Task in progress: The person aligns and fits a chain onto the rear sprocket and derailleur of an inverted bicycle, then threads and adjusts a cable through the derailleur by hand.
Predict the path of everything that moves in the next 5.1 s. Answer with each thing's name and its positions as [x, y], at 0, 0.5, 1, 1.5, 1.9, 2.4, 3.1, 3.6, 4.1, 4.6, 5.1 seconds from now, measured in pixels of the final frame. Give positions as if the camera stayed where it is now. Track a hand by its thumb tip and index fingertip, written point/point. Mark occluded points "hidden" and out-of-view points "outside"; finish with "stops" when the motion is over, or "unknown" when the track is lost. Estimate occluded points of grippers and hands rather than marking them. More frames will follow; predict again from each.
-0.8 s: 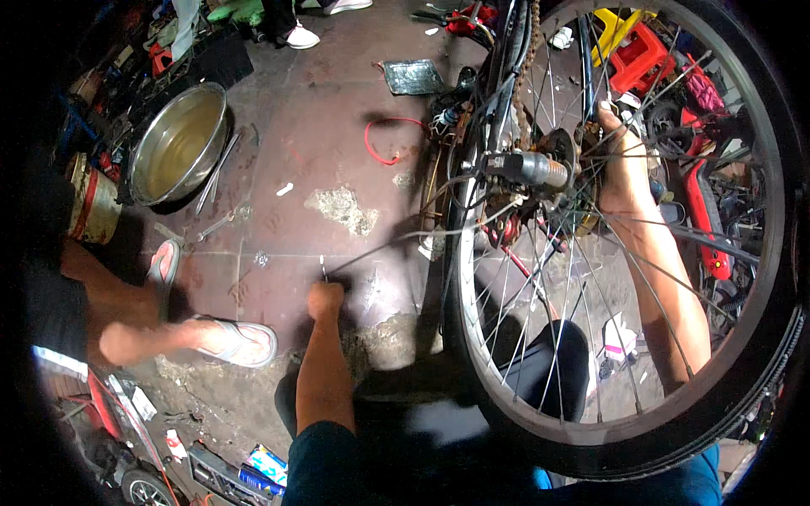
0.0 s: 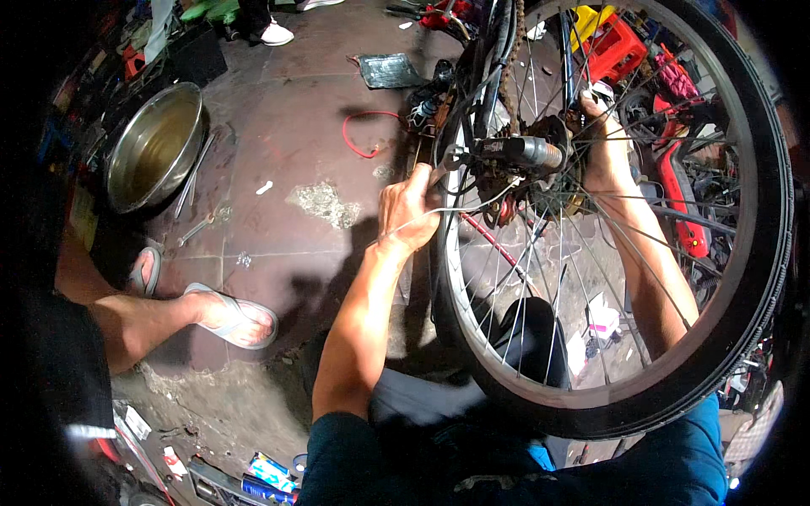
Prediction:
metal wrench: [434, 176] [440, 183] [425, 185] [428, 208] [458, 216] [457, 151] [410, 123] [416, 202] [431, 102] [414, 192] [417, 140]
left hand: [433, 192]/[432, 176] [443, 209]/[430, 190] [425, 192]/[433, 206] [436, 213]/[443, 225] [475, 241]/[461, 216] [456, 160]/[450, 143] [407, 82]/[403, 86] [402, 221]/[398, 212] [415, 52]/[414, 59] [406, 202]/[394, 203] [397, 120]/[404, 125]
right hand: [584, 97]/[577, 104] [585, 90]/[572, 106] [559, 83]/[551, 101] [560, 82]/[549, 96] [564, 89]/[553, 101] [558, 92]/[551, 109] [556, 87]/[547, 102] [563, 84]/[551, 98] [579, 84]/[563, 99] [576, 78]/[560, 93] [571, 80]/[564, 97]

